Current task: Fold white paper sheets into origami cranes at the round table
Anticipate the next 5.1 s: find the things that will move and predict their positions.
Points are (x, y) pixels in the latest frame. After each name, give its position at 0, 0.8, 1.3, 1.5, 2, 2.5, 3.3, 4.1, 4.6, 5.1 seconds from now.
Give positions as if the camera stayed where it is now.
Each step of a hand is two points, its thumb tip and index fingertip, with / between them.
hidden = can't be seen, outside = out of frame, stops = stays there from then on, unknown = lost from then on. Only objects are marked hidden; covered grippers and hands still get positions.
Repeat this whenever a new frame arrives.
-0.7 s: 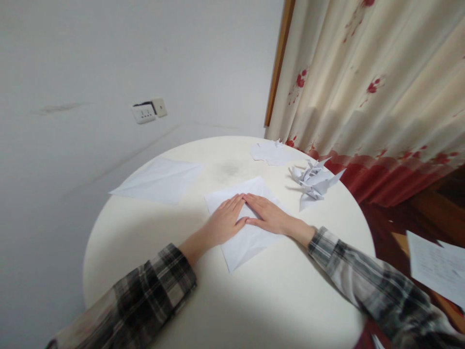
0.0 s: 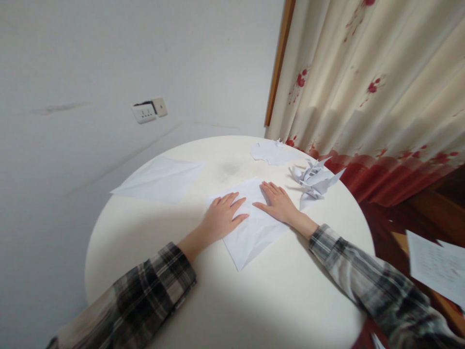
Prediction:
creased white square paper sheet: (248, 218) (248, 211) (247, 215) (247, 215) (246, 212) (245, 208) (243, 207) (225, 180) (195, 176) (161, 173)
left hand: (247, 215)/(246, 200) (240, 207)/(242, 195) (242, 212)/(239, 195) (242, 213)/(239, 196) (241, 208)/(239, 194) (235, 201)/(236, 189) (223, 190)/(217, 178) (206, 180)/(206, 180) unknown
right hand: (255, 204)/(261, 185) (245, 224)/(237, 203) (254, 208)/(252, 191) (256, 204)/(256, 188) (253, 206)/(252, 188) (244, 238)/(238, 205) unknown

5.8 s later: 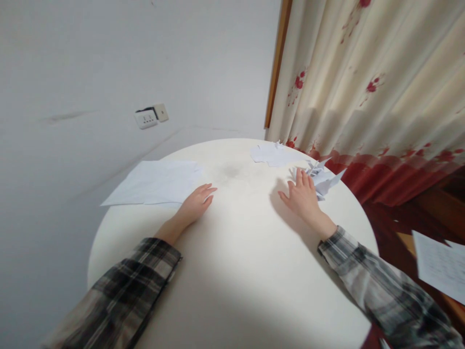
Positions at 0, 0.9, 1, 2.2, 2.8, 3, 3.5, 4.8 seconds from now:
white origami crane: (318, 194) (274, 188) (268, 188) (238, 195) (244, 204) (243, 206) (249, 201) (244, 197)
left hand: (211, 196)/(217, 190) (230, 204)/(236, 195) (235, 204)/(237, 186) (235, 189)/(236, 199) (241, 194)/(237, 187) (241, 195)/(232, 181) (240, 195)/(250, 194) (238, 203)/(242, 193)
right hand: (281, 192)/(288, 185) (279, 193)/(287, 181) (268, 194)/(273, 172) (256, 196)/(262, 175) (246, 215)/(249, 188) (246, 218)/(244, 199) (252, 205)/(251, 196) (250, 201)/(247, 190)

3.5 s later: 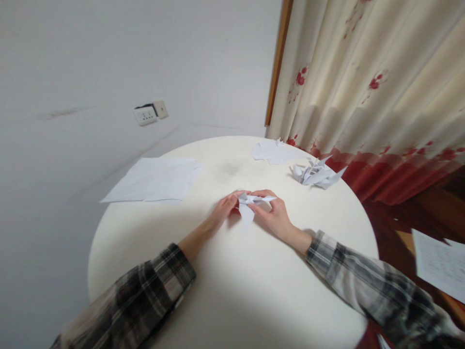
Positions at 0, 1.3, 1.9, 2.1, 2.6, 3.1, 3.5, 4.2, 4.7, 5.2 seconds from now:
left hand: (239, 196)/(250, 195) (238, 204)/(241, 195) (245, 202)/(245, 198) (245, 203)/(244, 200) (246, 203)/(242, 206) (245, 202)/(243, 208) (245, 202)/(241, 210) (248, 204)/(246, 211) (243, 203)/(242, 203) (244, 207)/(230, 220)
right hand: (251, 206)/(250, 197) (249, 203)/(246, 192) (253, 200)/(254, 190) (252, 201)/(253, 192) (252, 202)/(253, 195) (253, 201)/(252, 198) (252, 201)/(252, 200) (260, 193)/(262, 194) (253, 203)/(255, 201) (252, 209)/(252, 204)

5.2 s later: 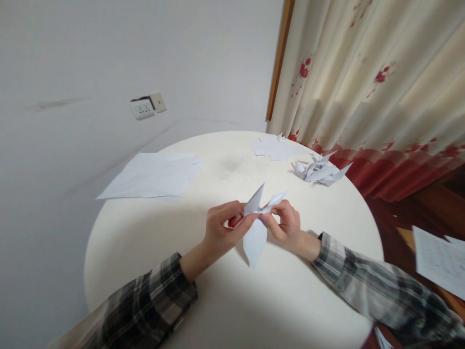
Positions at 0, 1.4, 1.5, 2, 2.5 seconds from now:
white origami crane: (257, 218) (261, 216) (261, 216) (252, 228) (254, 235)
left hand: (255, 214)/(239, 230) (246, 208)/(249, 213) (247, 209)/(250, 212) (246, 200)/(248, 207) (253, 204)/(254, 211)
right hand: (262, 216)/(264, 211) (269, 201)/(267, 207) (267, 200)/(266, 206) (266, 207)/(259, 217) (266, 204)/(263, 203)

